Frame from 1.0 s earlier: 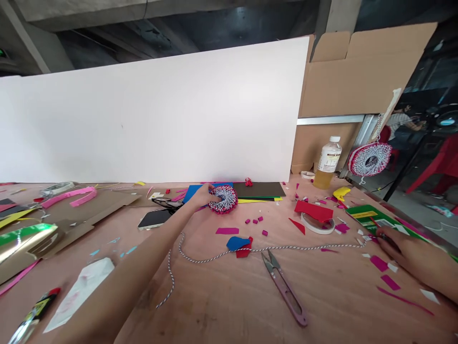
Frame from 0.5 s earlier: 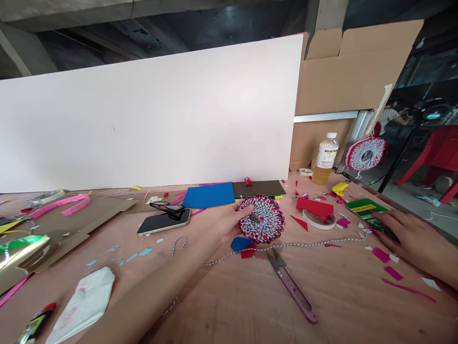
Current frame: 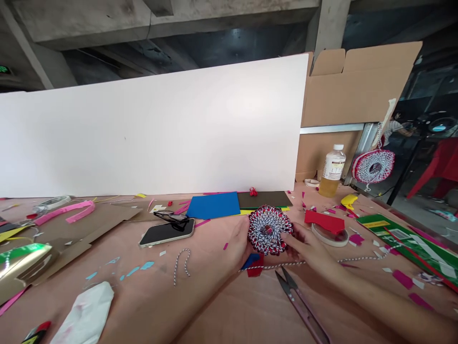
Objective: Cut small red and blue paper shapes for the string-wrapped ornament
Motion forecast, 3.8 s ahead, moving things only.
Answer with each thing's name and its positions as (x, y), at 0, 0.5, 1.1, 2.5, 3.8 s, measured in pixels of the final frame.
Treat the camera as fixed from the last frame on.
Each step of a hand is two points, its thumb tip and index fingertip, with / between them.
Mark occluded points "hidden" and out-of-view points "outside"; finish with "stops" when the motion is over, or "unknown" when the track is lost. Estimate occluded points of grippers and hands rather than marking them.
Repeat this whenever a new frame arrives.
string-wrapped round ornament with pink edge: (270, 230) (279, 219) (279, 223) (278, 219) (260, 337)
left hand: (253, 214)/(265, 210) (253, 217)/(257, 215) (261, 220)/(261, 210) (268, 226)/(268, 213) outside
right hand: (281, 236)/(278, 233) (290, 226)/(288, 222) (287, 229)/(283, 218) (285, 232)/(280, 224) (279, 307)/(265, 287)

